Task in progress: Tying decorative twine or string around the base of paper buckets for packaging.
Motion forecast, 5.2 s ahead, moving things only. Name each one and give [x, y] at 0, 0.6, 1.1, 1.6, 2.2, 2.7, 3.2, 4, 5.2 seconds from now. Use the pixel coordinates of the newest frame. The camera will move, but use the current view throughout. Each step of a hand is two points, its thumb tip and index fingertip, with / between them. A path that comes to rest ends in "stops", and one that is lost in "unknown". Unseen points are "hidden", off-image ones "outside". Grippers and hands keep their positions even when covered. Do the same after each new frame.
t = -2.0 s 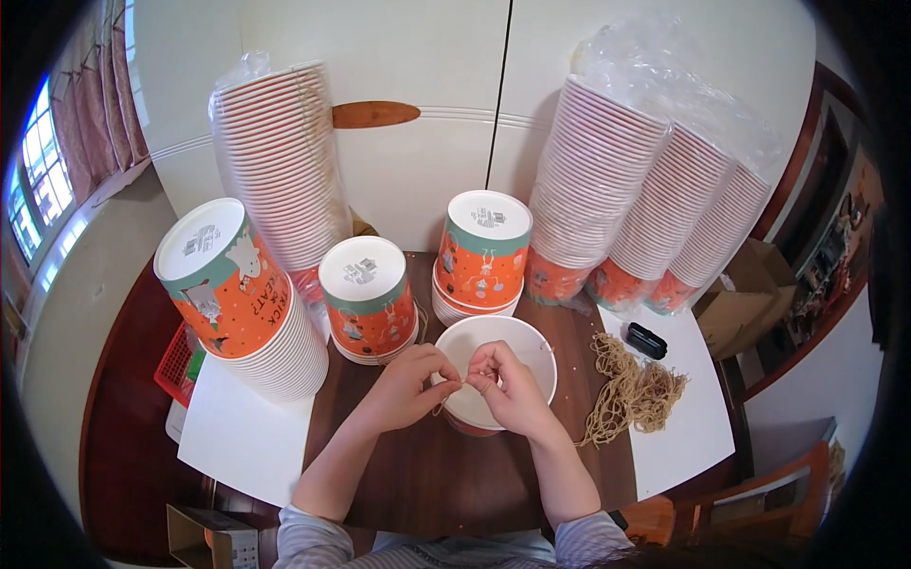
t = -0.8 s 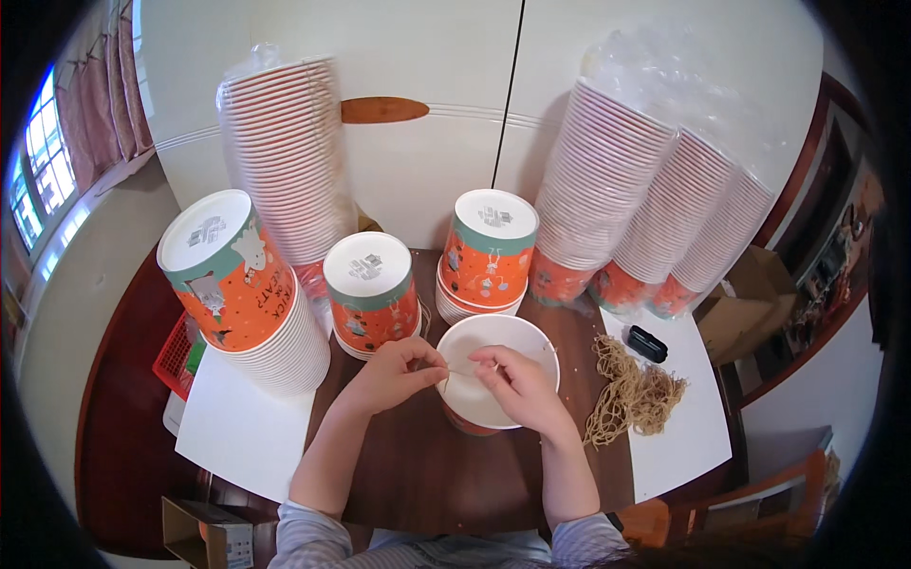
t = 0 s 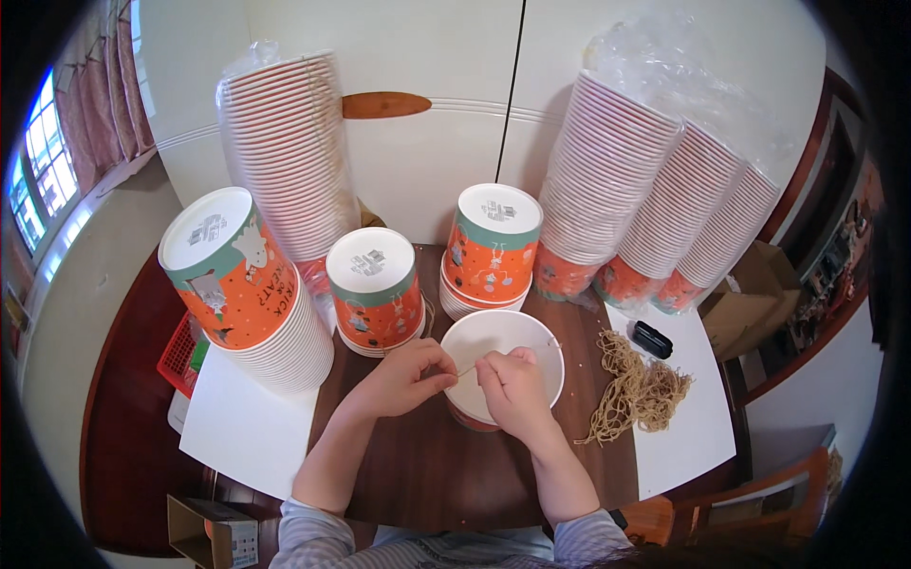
orange paper bucket: [501, 368] [501, 368] [516, 359] [505, 380] [499, 387] [499, 393] [500, 388] [507, 378] [429, 360]
piece of twine: [468, 370] [474, 367] [474, 386] [544, 395] [541, 409] [541, 411] [537, 408] [531, 401] hidden
left hand: [451, 381]/[448, 375] [444, 377]/[444, 371] [462, 389]/[461, 385] [470, 448]/[470, 441] [463, 455]/[473, 446] [476, 464]/[480, 459] [473, 447]/[477, 445] [476, 428]/[477, 429] [351, 356]/[367, 349]
right hand: [478, 364]/[482, 378] [507, 355]/[508, 358] [477, 405]/[482, 389] [495, 457]/[500, 446] [484, 473]/[486, 468] [486, 476]/[489, 475] [485, 480]/[480, 473] [480, 470]/[476, 465] [489, 310]/[482, 325]

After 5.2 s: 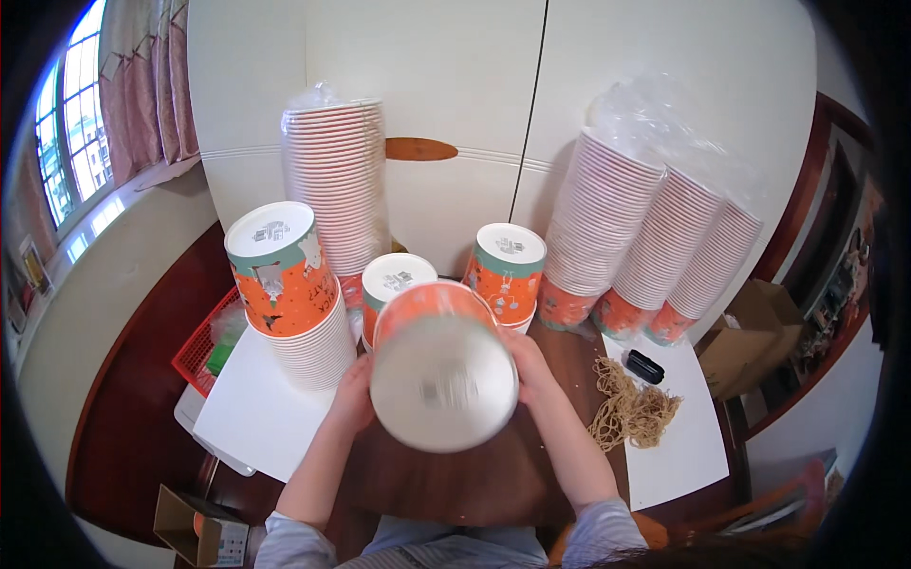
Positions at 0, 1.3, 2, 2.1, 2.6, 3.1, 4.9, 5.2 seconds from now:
orange paper bucket: [441, 364] [399, 289] [407, 299] [405, 299] [405, 299] [404, 299] [394, 297] [394, 297]
left hand: [373, 358]/[387, 354] [378, 338]/[368, 325] [383, 347]/[368, 334] [384, 347]/[368, 334] [388, 349]/[371, 338] [387, 349]/[365, 331] outside outside
right hand: [495, 325]/[488, 338] [444, 311]/[436, 301] [444, 327]/[445, 312] [443, 328]/[445, 313] [444, 328]/[438, 319] [443, 329]/[439, 319] [426, 366]/[422, 354] [434, 360]/[431, 346]

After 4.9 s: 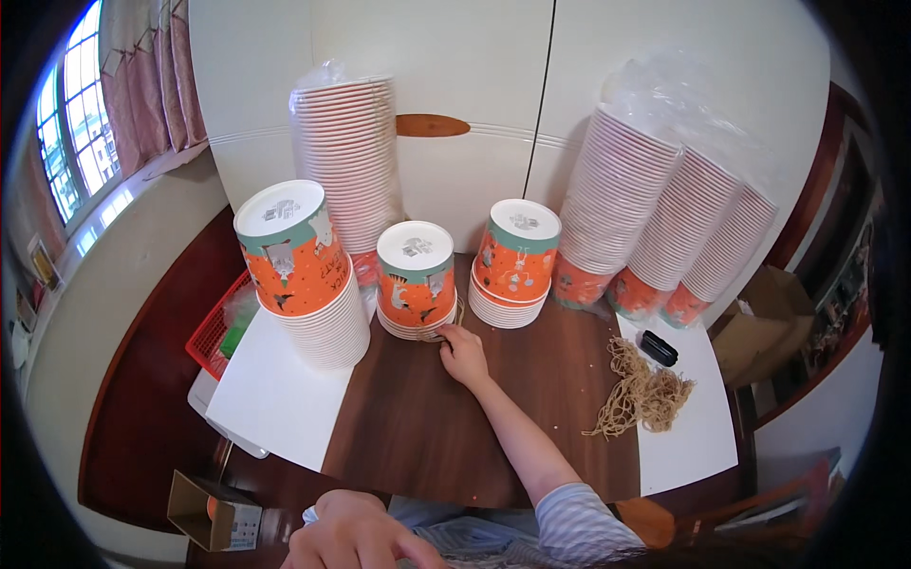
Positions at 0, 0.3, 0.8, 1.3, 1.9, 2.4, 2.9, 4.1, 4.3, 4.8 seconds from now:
orange paper bucket: [517, 250] [517, 250] [523, 251] [552, 226] [541, 279] [551, 289] [526, 291] [528, 346] [530, 344] [534, 341]
piece of twine: [440, 336] [437, 335] [458, 323] stops
left hand: outside outside outside [482, 318]/[482, 301] [508, 313]/[504, 297] [525, 335]/[525, 322] [520, 336]/[520, 325] [472, 352]/[483, 352] [473, 347]/[489, 337] [503, 361]/[509, 348]
right hand: [448, 343]/[444, 330] [456, 337]/[453, 323] [541, 246]/[545, 241] [604, 254]/[611, 247] [593, 308]/[606, 298] [530, 330]/[536, 320] [568, 320]/[574, 318] [609, 395]/[608, 393] [603, 434]/[606, 432] [610, 428]/[612, 429]

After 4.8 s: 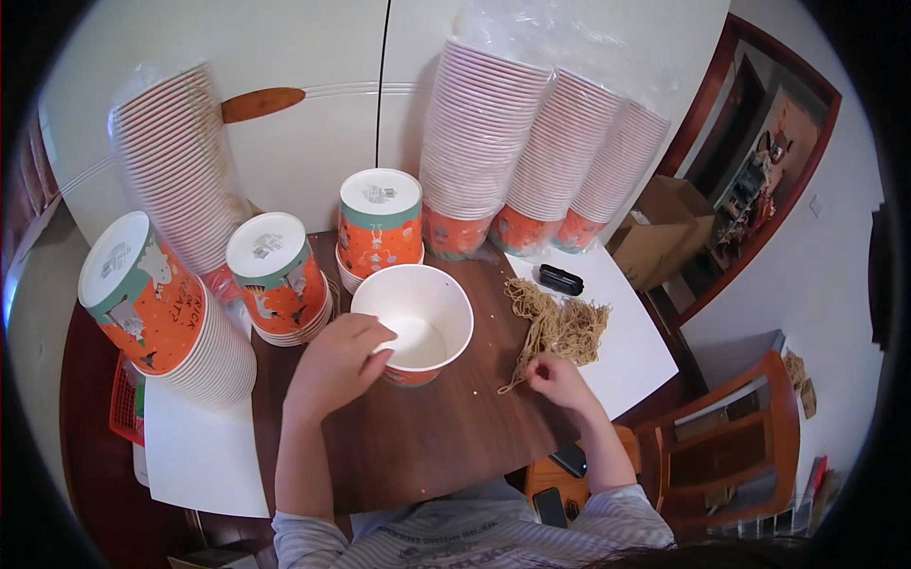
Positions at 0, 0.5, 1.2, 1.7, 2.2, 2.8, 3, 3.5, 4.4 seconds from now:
piece of twine: hidden [534, 319] [601, 274] [511, 314] [510, 312] [415, 379] [378, 374] [340, 387] [368, 350]
pile of twine strings: [559, 327] [537, 335] [559, 325] [569, 322] [562, 336] [562, 336] [562, 336] [559, 332] [553, 327]
left hand: [386, 353]/[388, 337] [418, 363]/[418, 353] [415, 358]/[414, 350] [413, 362]/[415, 351] [410, 351]/[415, 337] [376, 342]/[379, 352] [338, 325]/[344, 334] [166, 347]/[181, 360] [356, 356]/[359, 355]
right hand: [530, 376]/[533, 376] [538, 304]/[539, 299] [641, 247]/[637, 244] [501, 326]/[496, 323] [492, 322]/[493, 315] [395, 355]/[394, 343] [410, 365]/[413, 348] [502, 357]/[495, 350] [389, 340]/[381, 335]

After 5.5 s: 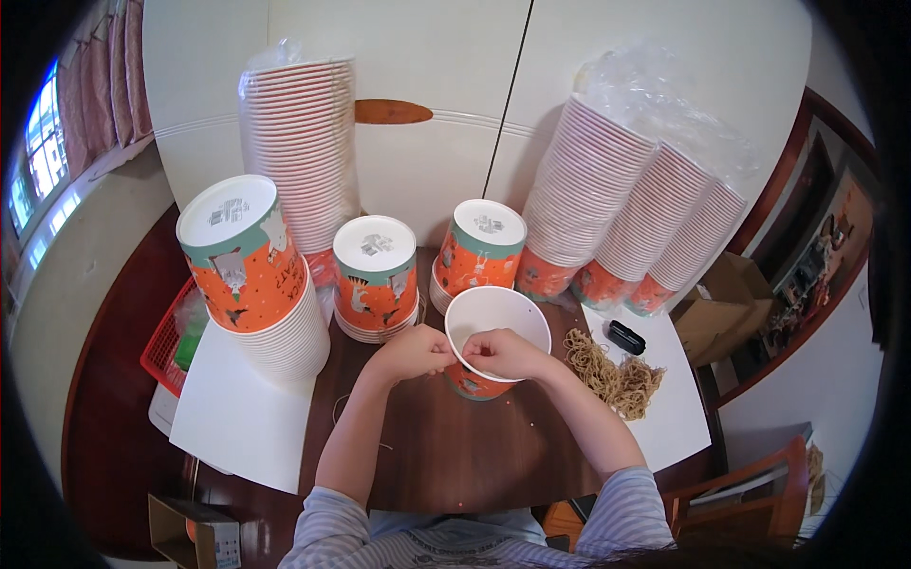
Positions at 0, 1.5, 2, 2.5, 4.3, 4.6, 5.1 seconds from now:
piece of twine: [342, 405] [401, 394] [446, 325] [456, 330] [440, 354] stops
left hand: [449, 362]/[448, 363] [458, 373]/[448, 377] [441, 326]/[442, 294] [462, 333]/[464, 323] [450, 317]/[448, 319] stops
right hand: [469, 361]/[468, 358] [480, 336]/[477, 335] [483, 332]/[479, 332] [468, 324]/[468, 318] [459, 332]/[456, 328] stops

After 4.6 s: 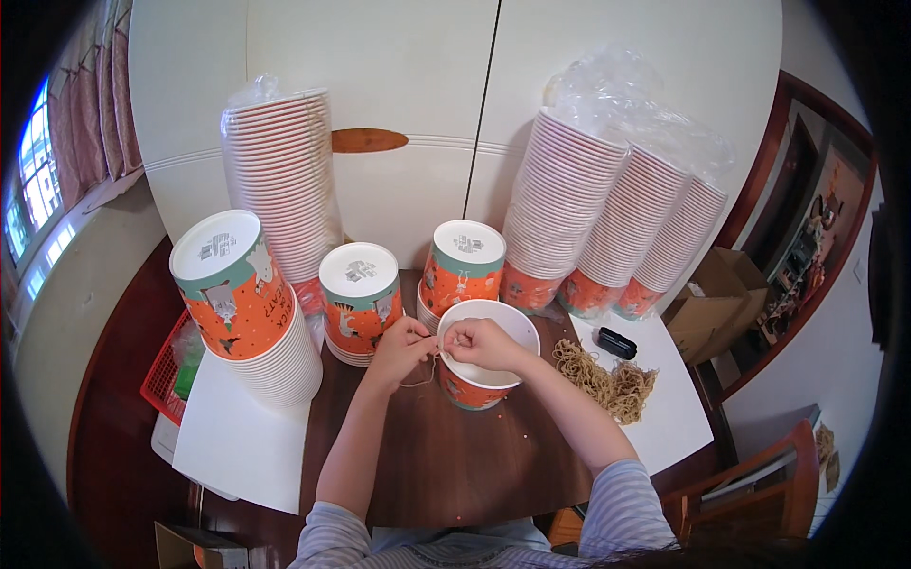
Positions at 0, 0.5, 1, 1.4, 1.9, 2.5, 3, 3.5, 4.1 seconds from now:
left hand: [434, 336]/[424, 334] [436, 339]/[429, 335] [436, 349]/[433, 341] [436, 349]/[437, 342] [435, 346]/[435, 340] [441, 348]/[438, 344] [442, 348]/[440, 345] [439, 343]/[428, 335] [435, 344]/[434, 335]

